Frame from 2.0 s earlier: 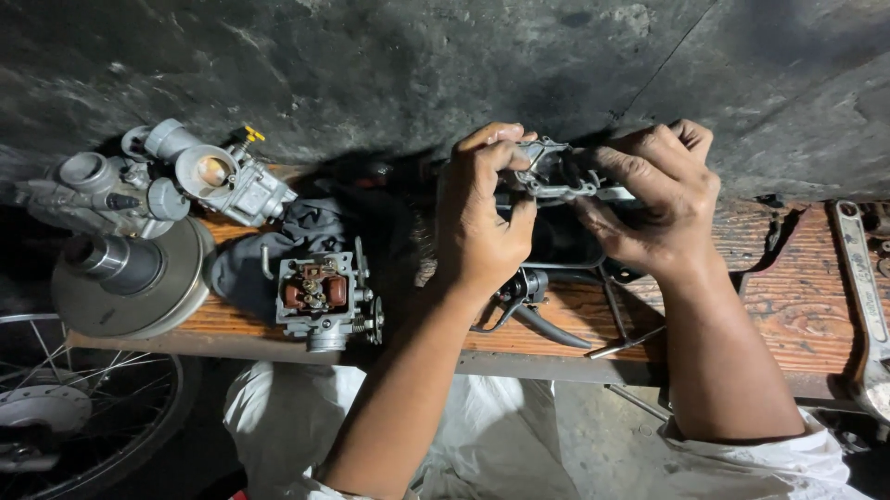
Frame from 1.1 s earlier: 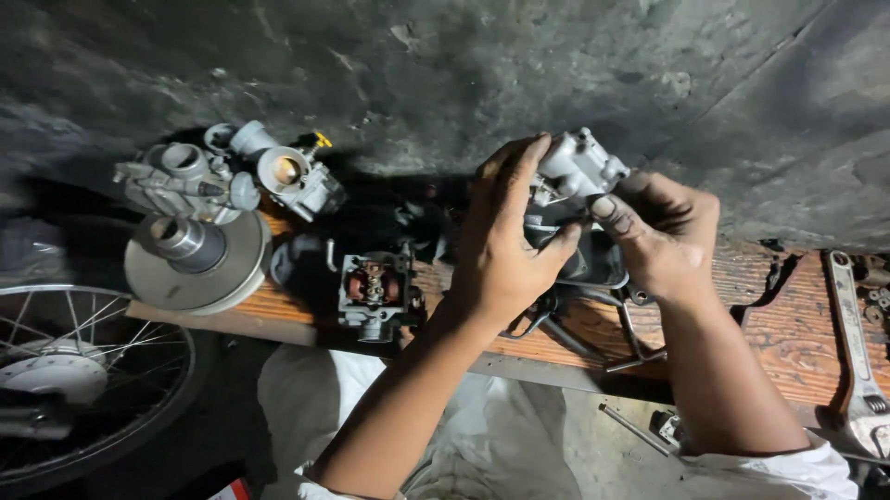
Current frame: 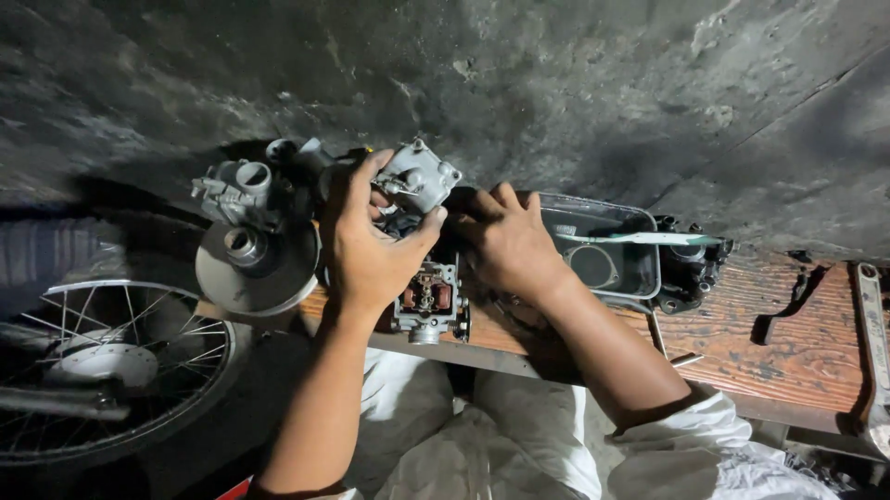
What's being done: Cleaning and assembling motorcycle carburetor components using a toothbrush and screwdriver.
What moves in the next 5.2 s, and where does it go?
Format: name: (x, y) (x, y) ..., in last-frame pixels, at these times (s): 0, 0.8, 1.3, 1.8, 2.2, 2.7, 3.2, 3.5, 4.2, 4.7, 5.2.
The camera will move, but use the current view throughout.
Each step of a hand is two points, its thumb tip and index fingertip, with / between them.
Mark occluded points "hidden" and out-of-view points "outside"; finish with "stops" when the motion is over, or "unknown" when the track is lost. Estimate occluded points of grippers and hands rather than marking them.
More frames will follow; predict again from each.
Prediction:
silver carburetor float bowl: (416, 178) (455, 200) (459, 189) (457, 169) (480, 175) (513, 168) (542, 150) (519, 156) (510, 175) (507, 177) (500, 181)
dark grey rag: (456, 222) (503, 193) (486, 202) (489, 219) (494, 219) (513, 209) (513, 205) (496, 185) (493, 189) (490, 192) (484, 198)
left hand: (436, 210)/(382, 152) (467, 228)/(461, 163) (471, 220)/(462, 160) (461, 204)/(446, 141) (473, 214)/(470, 151) (482, 213)/(497, 139) (451, 220)/(462, 204) (473, 167)/(481, 139) (502, 184)/(505, 148) (487, 189)/(497, 152) (465, 185)/(491, 150)
right hand: (471, 256)/(466, 233) (518, 182)/(517, 176) (484, 209)/(480, 167) (493, 222)/(487, 208) (485, 212)/(492, 195) (511, 198)/(534, 151) (566, 166)/(560, 155) (539, 183)/(538, 159) (523, 208)/(533, 166) (523, 203)/(531, 167) (513, 210)/(518, 171)

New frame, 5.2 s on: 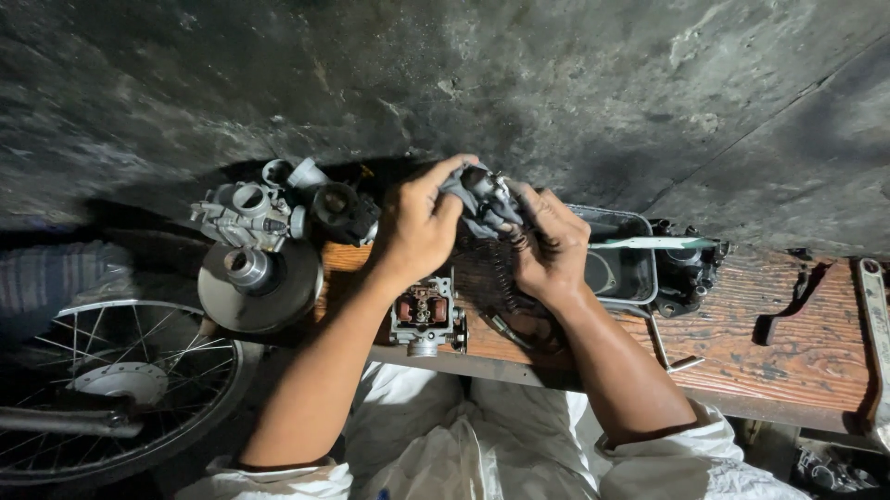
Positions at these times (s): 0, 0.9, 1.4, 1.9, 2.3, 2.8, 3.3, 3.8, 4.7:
silver carburetor float bowl: (489, 192) (493, 206) (504, 185) (504, 186) (485, 192) (471, 183) (479, 185) (475, 171) (458, 173)
dark grey rag: (477, 207) (472, 211) (481, 207) (492, 229) (494, 234) (498, 227) (498, 230) (490, 235) (480, 232)
left hand: (456, 197)/(480, 161) (471, 194)/(467, 197) (461, 208)/(478, 158) (476, 216)/(490, 140) (475, 221)/(489, 159) (470, 215)/(443, 155) (489, 214)/(467, 162) (475, 192)/(463, 158) (459, 189)/(448, 160)
right hand: (502, 221)/(506, 183) (518, 230)/(506, 205) (531, 198)/(534, 175) (525, 202)/(532, 167) (511, 206)/(519, 168) (532, 194)/(550, 184) (512, 207)/(508, 198) (511, 218)/(506, 210) (480, 252)/(500, 256)

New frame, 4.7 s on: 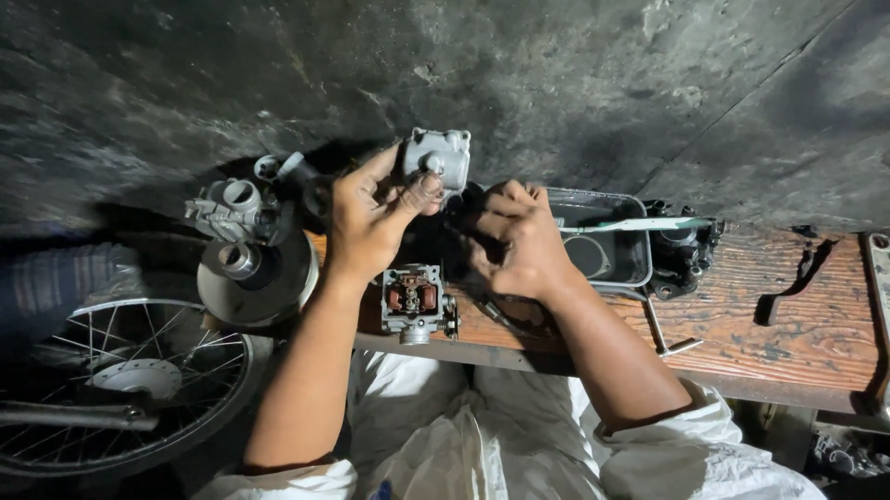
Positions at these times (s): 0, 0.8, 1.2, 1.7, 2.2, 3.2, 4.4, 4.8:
silver carburetor float bowl: (437, 160) (444, 200) (444, 225) (423, 244) (410, 287) (406, 293) stops
dark grey rag: (466, 219) (444, 206) stops
left hand: (437, 175)/(427, 147) (450, 221)/(429, 169) (436, 239)/(427, 182) (423, 272)/(399, 208) (411, 319)/(393, 246) (405, 322)/(389, 262) (392, 322)/(388, 270) (399, 327)/(380, 261)
right hand: (465, 239)/(486, 243) (456, 254)/(487, 168) (461, 272)/(476, 194) (431, 293)/(456, 209) (429, 321)/(435, 248) (415, 328)/(419, 255) (424, 326)/(428, 263) (422, 324)/(426, 263)

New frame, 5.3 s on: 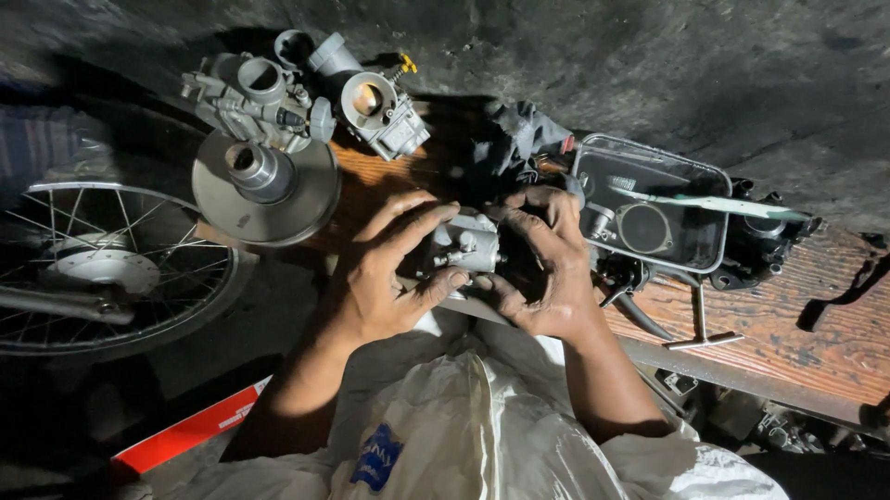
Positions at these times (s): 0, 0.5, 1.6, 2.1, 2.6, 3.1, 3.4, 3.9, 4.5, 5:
left hand: (461, 272)/(454, 210) (469, 280)/(455, 212) (476, 275)/(467, 209) (471, 276)/(464, 213) (457, 275)/(466, 208) (452, 277)/(473, 218) (452, 275)/(473, 222) (457, 274)/(476, 225) (452, 272)/(474, 225) (470, 280)/(481, 227)
right hand: (481, 281)/(490, 208) (480, 283)/(492, 208) (495, 272)/(502, 207) (492, 274)/(501, 209) (496, 270)/(504, 211) (490, 277)/(505, 210) stops

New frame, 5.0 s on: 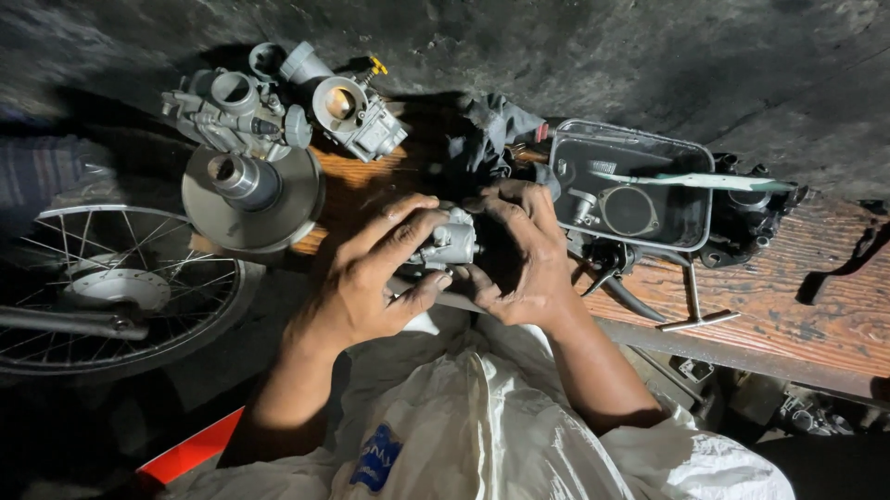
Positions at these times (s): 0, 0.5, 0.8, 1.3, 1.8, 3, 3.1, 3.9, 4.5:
black cable with connectors: (623, 294) (623, 294) (623, 294) (623, 294) (623, 294) (623, 294) (623, 294) (623, 294) (584, 272)
left hand: (445, 272)/(450, 219) (449, 268)/(452, 215) (456, 269)/(448, 213) (452, 272)/(446, 217) (456, 260)/(449, 217) (459, 263)/(447, 212) (460, 263)/(446, 212) (456, 288)/(407, 200) (448, 292)/(397, 198)
right hand: (461, 267)/(473, 202) (463, 267)/(473, 197) (463, 266)/(473, 194) (453, 279)/(465, 198) (452, 274)/(469, 193) (457, 270)/(470, 195) (462, 279)/(477, 205) (584, 286)/(613, 254) (594, 287)/(628, 265)

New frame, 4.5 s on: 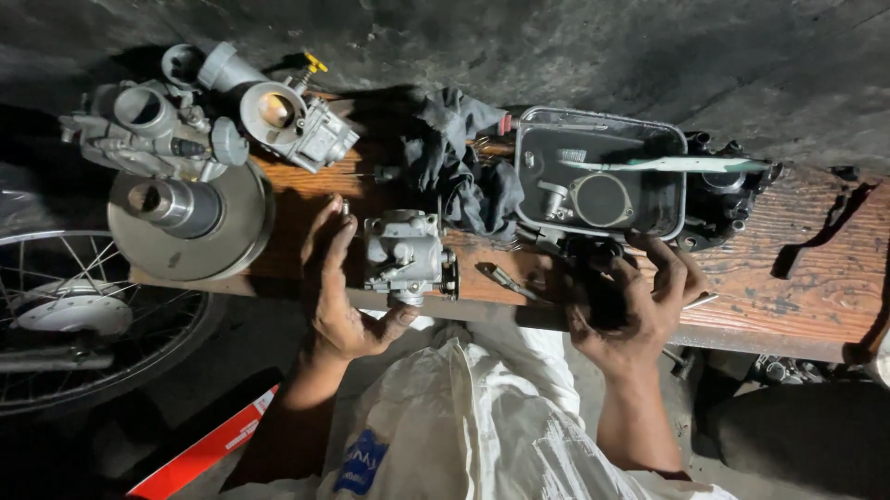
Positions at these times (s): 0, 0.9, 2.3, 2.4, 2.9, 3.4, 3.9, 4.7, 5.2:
black cable with connectors: (556, 294) (593, 270) (604, 277) (604, 277) (589, 262) (575, 257) (570, 257) (569, 256) (570, 296)
left hand: (417, 316)/(351, 218) (422, 317)/(363, 223) (420, 305)/(364, 222) (422, 304)/(361, 219) (424, 316)/(364, 223) (415, 313)/(359, 223) (405, 314)/(360, 236) stops
right hand: (571, 287)/(604, 264) (646, 266)/(670, 273) (775, 371)/(837, 416) (604, 332)/(625, 324) (571, 252)/(592, 239) (567, 240)/(582, 243) (582, 251)/(588, 245) (570, 269)/(583, 261) (510, 285)/(517, 282)

